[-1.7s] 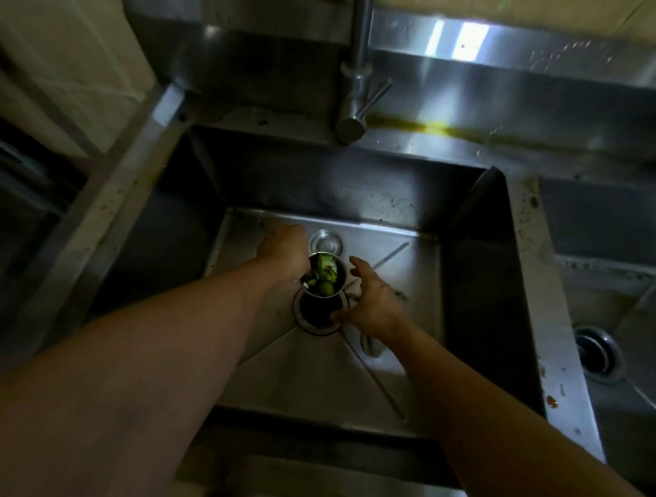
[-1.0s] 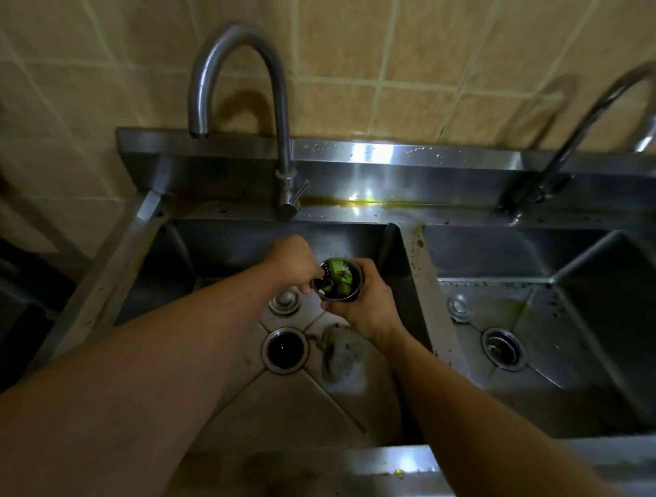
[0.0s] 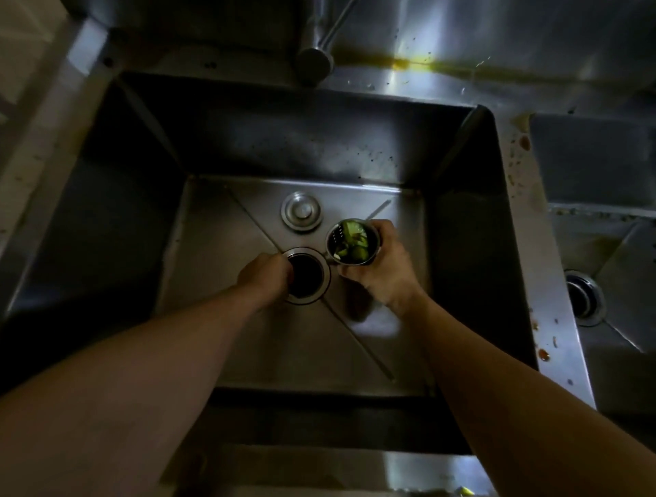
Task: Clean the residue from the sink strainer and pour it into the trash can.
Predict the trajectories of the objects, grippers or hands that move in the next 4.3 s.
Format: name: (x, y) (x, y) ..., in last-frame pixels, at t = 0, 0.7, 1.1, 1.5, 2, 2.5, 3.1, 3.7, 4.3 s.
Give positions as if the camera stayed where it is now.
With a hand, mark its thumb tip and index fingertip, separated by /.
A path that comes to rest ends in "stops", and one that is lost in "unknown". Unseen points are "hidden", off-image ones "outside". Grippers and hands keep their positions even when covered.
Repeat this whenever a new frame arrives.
perforated metal sink strainer basket: (353, 242) (346, 247) (348, 250) (364, 254) (448, 250) outside outside outside outside
green vegetable scraps: (354, 241) (349, 246) (352, 248) (364, 248) (423, 230) outside outside outside outside
left hand: (285, 287)/(291, 278) (288, 290)/(290, 286) (289, 293)/(294, 286) (311, 253)/(313, 247) (401, 222)/(425, 217) outside outside outside outside
right hand: (338, 270)/(359, 229) (329, 273)/(352, 234) (330, 277)/(354, 238) (344, 284)/(372, 241) (414, 285)/(468, 226) outside outside outside outside

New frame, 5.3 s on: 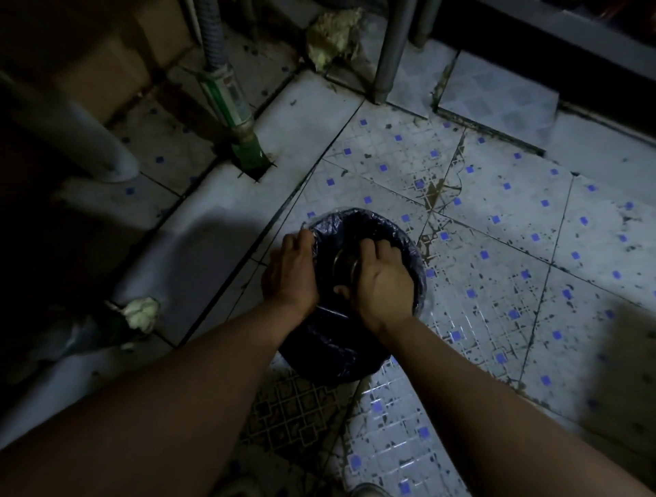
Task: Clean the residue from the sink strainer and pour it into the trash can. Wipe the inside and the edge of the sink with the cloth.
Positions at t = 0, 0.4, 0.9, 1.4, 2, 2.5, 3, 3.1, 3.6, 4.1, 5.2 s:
perforated metal sink strainer basket: (348, 271) (360, 269) (380, 267) (408, 265) hidden hidden hidden hidden hidden hidden hidden
green vegetable scraps: (360, 276) (346, 280) (346, 280) (346, 280) (346, 280) (346, 280) hidden hidden hidden hidden hidden
left hand: (308, 278)/(309, 239) (309, 280)/(314, 245) (313, 284)/(316, 244) (325, 287)/(316, 226) unknown
right hand: (338, 286)/(363, 243) (367, 290)/(363, 266) (370, 283)/(372, 254) (388, 304)/(424, 227) unknown

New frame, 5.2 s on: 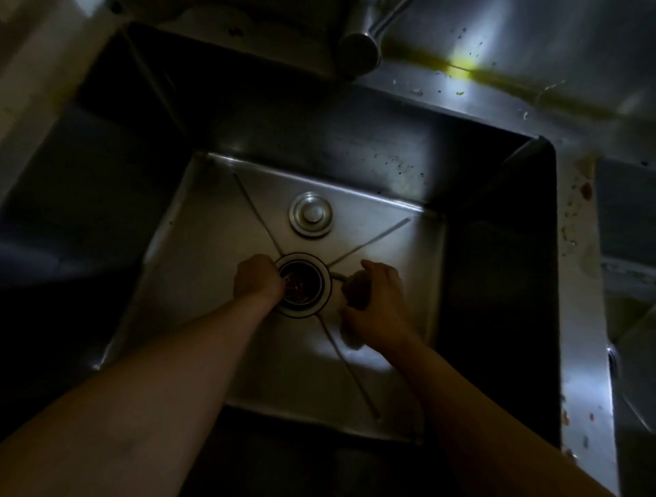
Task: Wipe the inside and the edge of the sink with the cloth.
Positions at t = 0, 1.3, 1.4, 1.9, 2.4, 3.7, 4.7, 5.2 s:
gray cleaning cloth: (356, 299) (360, 298) (361, 298) (401, 274) (587, 256) outside outside outside
left hand: (277, 275)/(271, 271) (274, 282)/(278, 270) (279, 284)/(282, 270) (311, 266)/(314, 249) (481, 267)/(479, 228) outside outside outside
right hand: (340, 308)/(362, 257) (347, 318)/(361, 272) (357, 316)/(369, 280) (428, 273)/(421, 260) outside outside outside outside

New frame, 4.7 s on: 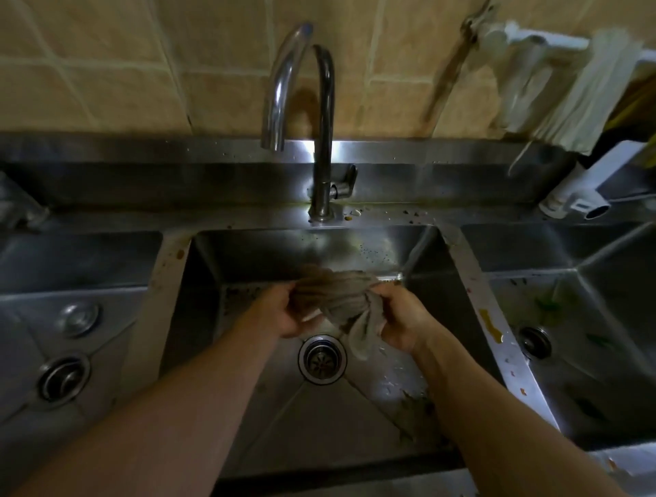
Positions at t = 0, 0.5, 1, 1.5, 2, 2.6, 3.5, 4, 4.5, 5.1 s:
gray cleaning cloth: (343, 302) (340, 308) (331, 313) (334, 315) (332, 335) (324, 324) (323, 334) (325, 351) (315, 341) (324, 334)
left hand: (301, 285)/(314, 286) (336, 329)/(330, 303) (315, 325)/(315, 301) (325, 332)/(325, 309) (323, 334)/(323, 327) (325, 340)/(318, 324) (327, 343)/(321, 325) (317, 348)/(323, 330) (306, 325)/(318, 326) (314, 308)/(314, 319)
right hand: (365, 288)/(351, 288) (354, 304)/(341, 294) (347, 309)/(346, 300) (340, 308)/(334, 310) (330, 325)/(330, 332) (329, 332)/(334, 310) (324, 315)/(322, 338) (324, 339)/(322, 344) (321, 314)/(331, 321) (323, 307)/(323, 329)

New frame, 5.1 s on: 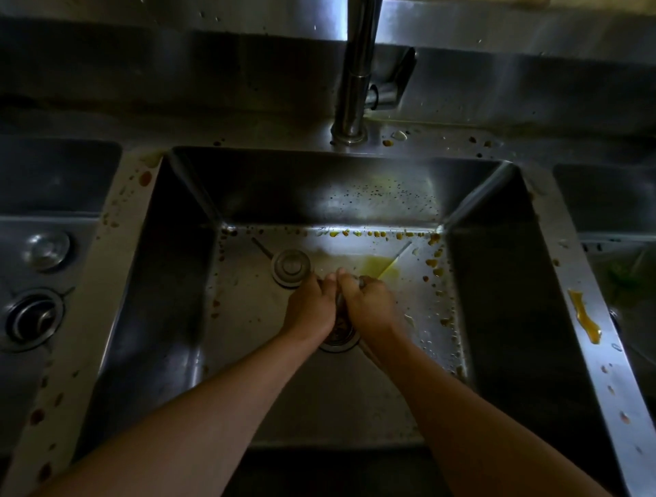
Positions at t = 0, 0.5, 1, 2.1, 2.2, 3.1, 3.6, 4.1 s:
gray cleaning cloth: (340, 301) (348, 315) (348, 320) (337, 313) (335, 307) (418, 276) (431, 238) (372, 271)
left hand: (329, 268)/(329, 280) (337, 282)/(334, 296) (345, 284)/(338, 297) (323, 320)/(333, 309) (316, 327)/(327, 314) (354, 272)/(360, 261) (346, 255)/(342, 236) (333, 278)/(338, 248)
right hand: (341, 268)/(339, 294) (344, 295)/(334, 304) (340, 305)/(337, 311) (336, 315)/(340, 312) (327, 325)/(329, 315) (427, 269)/(443, 260) (419, 248)/(435, 222) (377, 270)/(373, 260)

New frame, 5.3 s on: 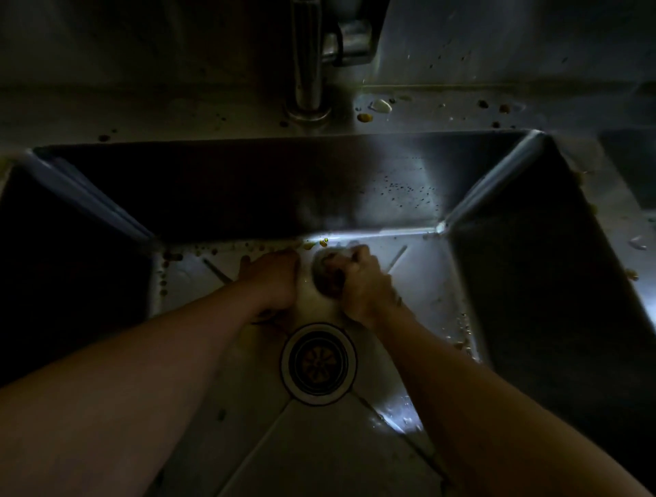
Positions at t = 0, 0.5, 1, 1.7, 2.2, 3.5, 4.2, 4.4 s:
gray cleaning cloth: (332, 273) (340, 266) (325, 254) (296, 255) (312, 333) (393, 316) (276, 251) (268, 261)
round metal drain stopper: (262, 305) (259, 297) (274, 327) (216, 315) (203, 339) (341, 277) (313, 291) (313, 291)
left hand: (287, 287)/(296, 259) (262, 317)/(262, 258) (279, 342)/(293, 299) (241, 334)/(216, 271) (232, 365)/(212, 287) (351, 299)/(337, 248) (158, 287)/(143, 223) (115, 282)/(105, 210)
right hand: (332, 276)/(330, 254) (350, 262)/(341, 245) (326, 265)/(323, 240) (294, 272)/(291, 238) (326, 325)/(307, 320) (400, 311)/(388, 297) (269, 239)/(279, 230) (254, 257)/(261, 233)

